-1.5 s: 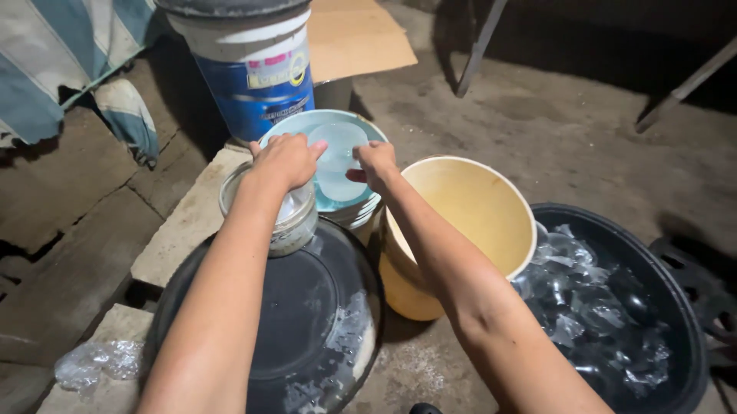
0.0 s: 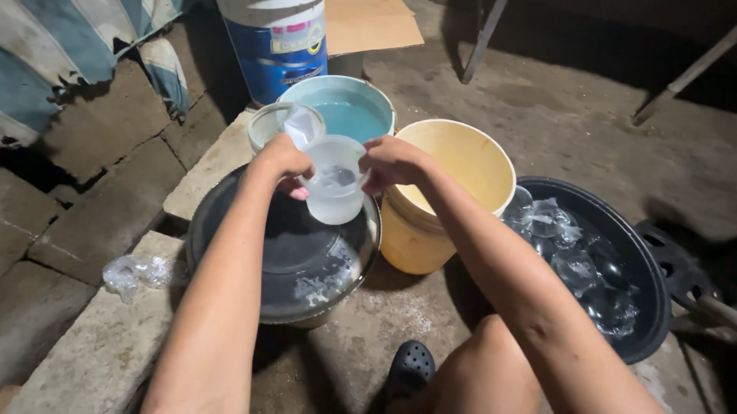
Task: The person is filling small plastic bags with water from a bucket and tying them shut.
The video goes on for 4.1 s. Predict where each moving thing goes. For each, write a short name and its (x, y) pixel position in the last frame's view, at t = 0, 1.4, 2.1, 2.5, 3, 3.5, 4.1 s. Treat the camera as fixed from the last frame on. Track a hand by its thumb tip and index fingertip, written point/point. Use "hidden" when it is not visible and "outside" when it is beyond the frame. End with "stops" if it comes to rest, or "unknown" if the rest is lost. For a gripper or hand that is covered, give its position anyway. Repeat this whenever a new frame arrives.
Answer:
small clear plastic bag: hidden (314, 128) (244, 111) (149, 129) (158, 187) (230, 199) (233, 210)
left hand: (310, 175)/(305, 170) (317, 130)/(311, 132) (233, 117)/(227, 117) (120, 118)/(114, 107) (148, 170)/(132, 154) (235, 162)/(240, 166) (228, 185)/(224, 176)
right hand: (362, 166)/(361, 168) (333, 129)/(339, 134) (248, 101)/(261, 114) (170, 115)/(185, 140) (173, 172)/(174, 162) (264, 160)/(265, 158) (280, 195)/(257, 172)

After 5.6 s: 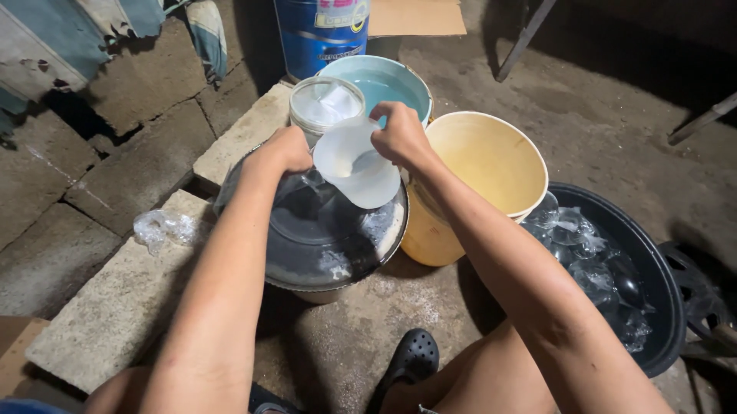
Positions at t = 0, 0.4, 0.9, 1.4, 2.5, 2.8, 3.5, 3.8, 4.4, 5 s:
translucent plastic cup: (356, 163) (356, 165) (352, 165) (359, 161) (397, 141) (397, 139) (396, 142) stops
small clear plastic bag: (290, 184) (289, 185) (288, 186) (291, 181) (305, 168) (307, 169) (311, 173) stops
left hand: (306, 163)/(301, 155) (300, 164)/(298, 160) (299, 162)/(298, 162) (307, 159)/(308, 159) (330, 146)/(330, 146) (328, 147)/(330, 144) (330, 150)/(331, 145) (331, 149)/(331, 145) (335, 153)/(337, 146) (337, 154)/(341, 144)
right hand: (383, 132)/(372, 120) (382, 132)/(372, 120) (372, 134)/(367, 119) (380, 123)/(375, 112) (412, 93)/(404, 82) (411, 89)/(406, 79) (401, 91)/(404, 80) (395, 94)/(400, 82) (395, 91)/(398, 82) (394, 88)/(395, 78)

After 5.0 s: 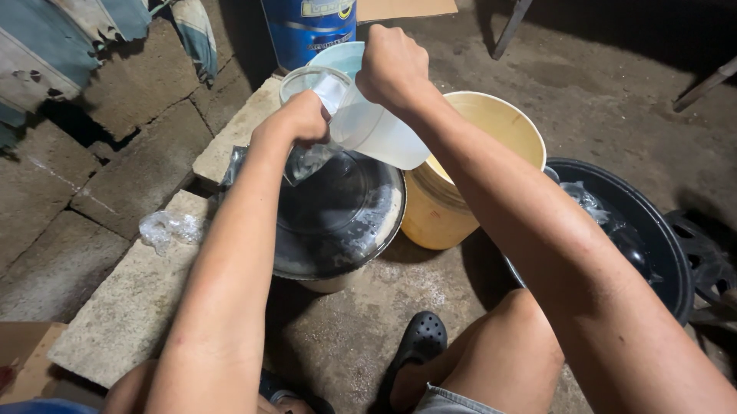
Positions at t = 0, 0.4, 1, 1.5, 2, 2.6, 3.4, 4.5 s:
translucent plastic cup: (379, 127) (378, 123) (378, 121) (379, 126) (352, 144) stops
small clear plastic bag: (303, 162) (303, 162) (305, 161) (296, 140) (276, 135) (264, 139) (257, 150) (242, 103)
left hand: (323, 140)/(327, 129) (324, 139)/(324, 131) (326, 136)/(323, 131) (323, 108)/(325, 99) (282, 75)/(286, 66) (241, 77)/(238, 74) (247, 82)/(249, 79) (284, 114)/(239, 99)
right hand: (374, 67)/(375, 57) (373, 65)/(372, 52) (369, 63)/(366, 49) (405, 83)/(399, 82) (369, 115)/(385, 104) (272, 62)/(279, 63) (245, 132)/(220, 107) (223, 38)/(223, 57)

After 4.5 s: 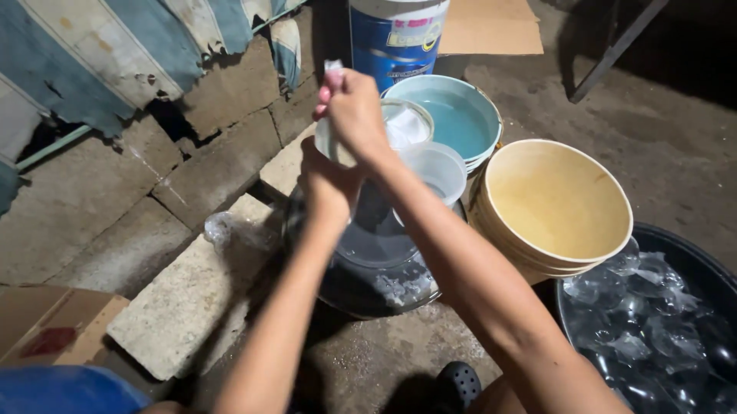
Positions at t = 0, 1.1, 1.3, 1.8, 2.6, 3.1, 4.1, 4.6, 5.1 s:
small clear plastic bag: (334, 138) (334, 207) (329, 219) (327, 230) (335, 232) (333, 232) (337, 234) stops
left hand: (371, 154)/(331, 133) (323, 189)/(326, 182) (324, 209)/(333, 195) (325, 215)/(327, 202) (331, 215)/(326, 203) (328, 207)/(333, 203) (331, 200)/(339, 196) (334, 201)/(345, 194) (328, 196)/(333, 201)
right hand: (330, 77)/(327, 95) (312, 131)/(313, 157) (310, 153)/(312, 177) (304, 182)/(308, 199) (312, 180)/(316, 193) (315, 186)/(320, 208) (317, 197)/(324, 213) (320, 197)/(326, 212) (320, 190)/(324, 208)

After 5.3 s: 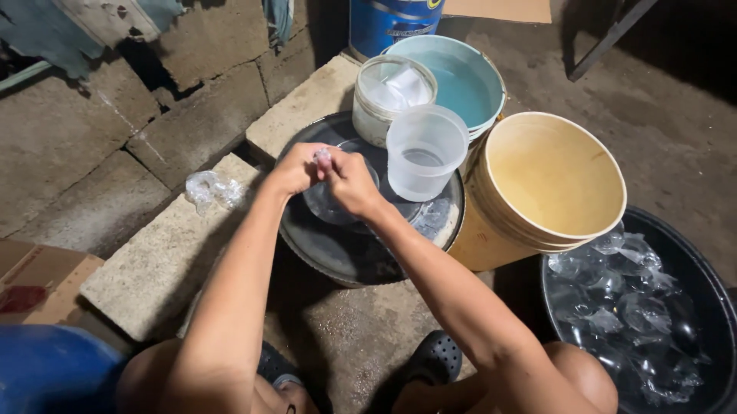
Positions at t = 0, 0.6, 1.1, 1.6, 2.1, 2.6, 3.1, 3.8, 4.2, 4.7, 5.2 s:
translucent plastic cup: (426, 153) (426, 153) (426, 153) (426, 153) (426, 153) (426, 153) (426, 153) (426, 153) (426, 153) (446, 141) (456, 101)
small clear plastic bag: (334, 195) (338, 195) (343, 177) (348, 169) (338, 158) (332, 173) (335, 175) (315, 172) (323, 176) (330, 175) (336, 173)
left hand: (334, 161)/(341, 159) (334, 157)/(338, 162) (314, 98)/(337, 98) (337, 43)/(355, 34) (334, 71)/(333, 67) (302, 82)/(304, 73) (310, 91)/(329, 95) (316, 78)/(302, 75) (342, 93)/(335, 98) (358, 94)/(364, 93) (368, 107)/(372, 94)
right hand: (319, 155)/(322, 170) (324, 162)/(322, 168) (334, 100)/(327, 131) (347, 58)/(338, 85) (342, 55)/(342, 80) (362, 118)/(326, 100) (349, 128)/(364, 119) (344, 108)/(364, 107) (436, 127)/(469, 105) (487, 107)/(489, 97) (477, 40)/(478, 12)

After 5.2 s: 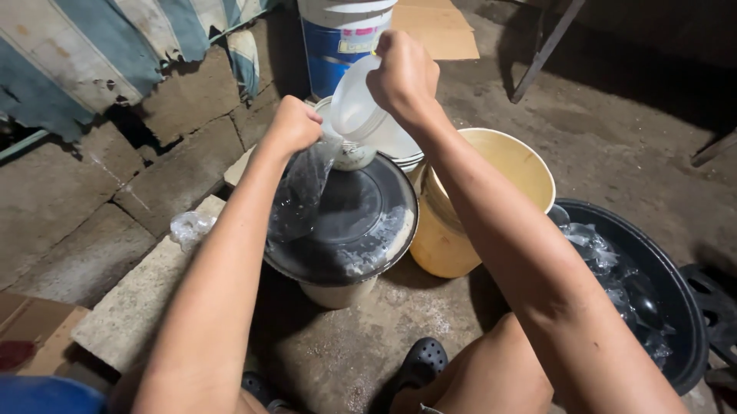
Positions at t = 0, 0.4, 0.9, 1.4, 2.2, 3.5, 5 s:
translucent plastic cup: (377, 112) (379, 106) (383, 104) (385, 100) (391, 96) (390, 75) (376, 164)
small clear plastic bag: (301, 187) (301, 188) (306, 187) (309, 188) (314, 185) (316, 177) (304, 170)
left hand: (320, 130)/(322, 121) (322, 136)/(324, 126) (326, 134)/(322, 126) (328, 128)/(326, 119) (334, 132)/(332, 125) (337, 128)/(333, 120) (292, 112)/(292, 108)
right hand: (385, 68)/(382, 49) (373, 67)/(369, 56) (371, 66)/(367, 53) (367, 66)/(361, 52) (357, 56)/(353, 54) (356, 49)/(350, 34) (319, 113)/(321, 113)

